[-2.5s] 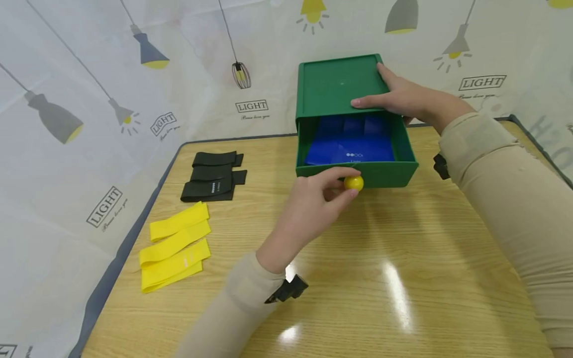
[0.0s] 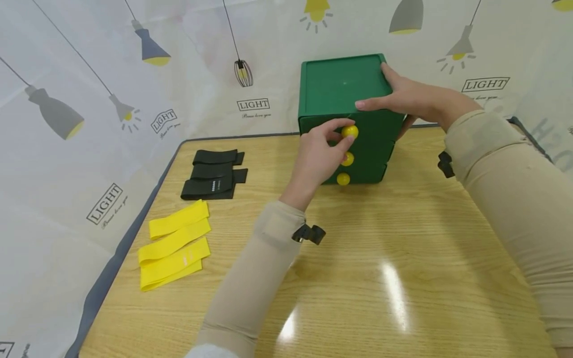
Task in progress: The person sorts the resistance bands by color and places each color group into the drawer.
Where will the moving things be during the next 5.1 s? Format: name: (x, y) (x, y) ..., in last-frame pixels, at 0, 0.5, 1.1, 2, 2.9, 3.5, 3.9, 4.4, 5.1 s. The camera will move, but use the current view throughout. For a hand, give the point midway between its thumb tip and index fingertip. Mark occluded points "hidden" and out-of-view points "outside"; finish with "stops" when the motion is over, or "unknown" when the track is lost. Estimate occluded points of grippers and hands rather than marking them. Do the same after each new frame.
green drawer with yellow knob: (356, 153) (356, 153) (352, 155) (352, 157) (351, 174) (351, 186) stops
left hand: (352, 133) (347, 138) (345, 160) (347, 161) (350, 187) (349, 210) (352, 210) (351, 208) (207, 192)

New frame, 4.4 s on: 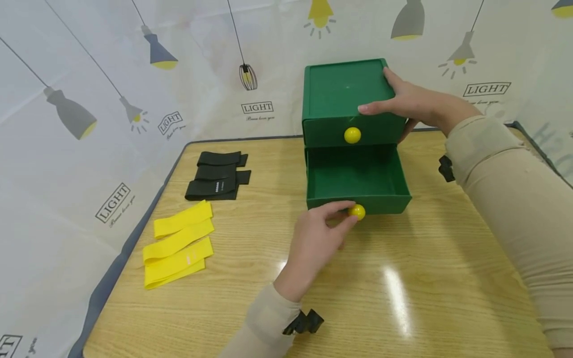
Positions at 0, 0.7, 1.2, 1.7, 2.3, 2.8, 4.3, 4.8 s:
yellow resistance band: (179, 241) (179, 241) (179, 241) (181, 240) (170, 236) (200, 173) (327, 178) (324, 183)
left hand: (354, 209) (212, 192) (151, 233) (155, 251) (143, 227) (186, 158) (331, 147) (327, 150)

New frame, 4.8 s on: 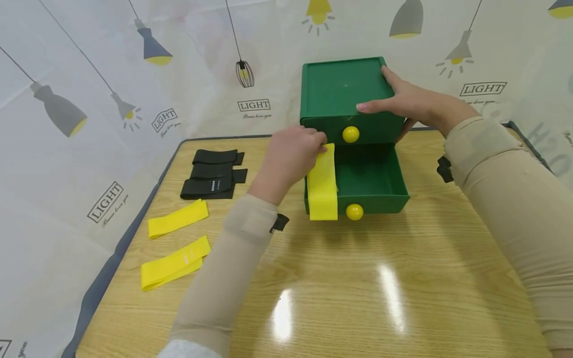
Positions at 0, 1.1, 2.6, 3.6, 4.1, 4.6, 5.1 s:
yellow resistance band: (178, 219) (178, 219) (178, 219) (178, 220) (176, 218) (189, 206) (228, 196)
left hand: (325, 149) (321, 151) (151, 212) (156, 224) (156, 216) (180, 191) (224, 179)

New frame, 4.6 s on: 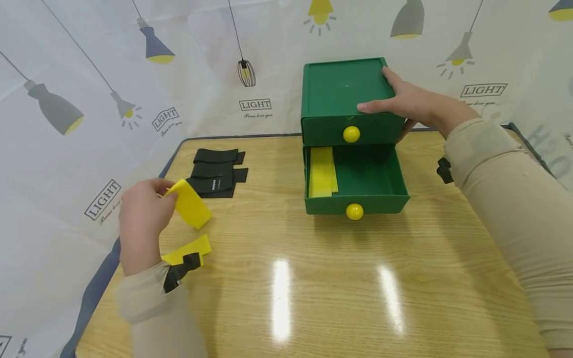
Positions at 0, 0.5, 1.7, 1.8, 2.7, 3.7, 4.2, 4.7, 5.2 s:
yellow resistance band: (190, 204) (229, 194) (302, 201) (307, 205) (347, 205) (346, 179) (350, 179) (350, 178) (351, 174)
left hand: (181, 190) (225, 177) (305, 182) (314, 184) (352, 182) (342, 146) (341, 161) stops

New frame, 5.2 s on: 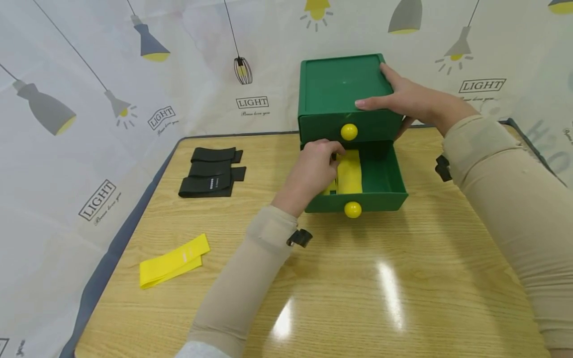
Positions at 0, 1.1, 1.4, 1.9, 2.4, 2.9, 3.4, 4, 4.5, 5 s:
yellow resistance band: (175, 263) (175, 263) (175, 263) (175, 263) (175, 263) (170, 269) (171, 272) (177, 257) (197, 245) (218, 221)
left hand: (339, 160) (245, 172) (194, 194) (145, 247) (142, 263) (150, 265) (145, 267) (156, 236) (188, 215) (212, 200)

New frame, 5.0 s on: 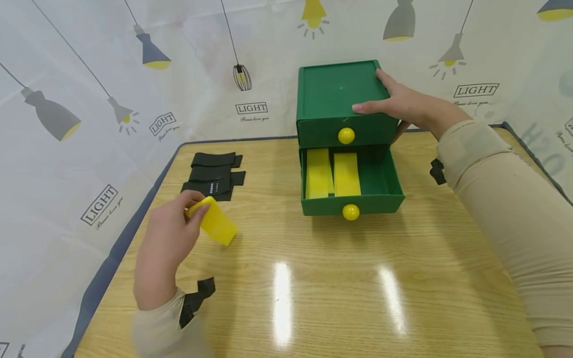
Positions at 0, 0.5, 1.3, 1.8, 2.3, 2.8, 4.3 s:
yellow resistance band: (215, 222) (239, 214) (297, 204) (360, 207) (378, 188) (376, 178) (370, 177)
left hand: (212, 203) (245, 193) (300, 189) (361, 188) (379, 166) (375, 146) (363, 170)

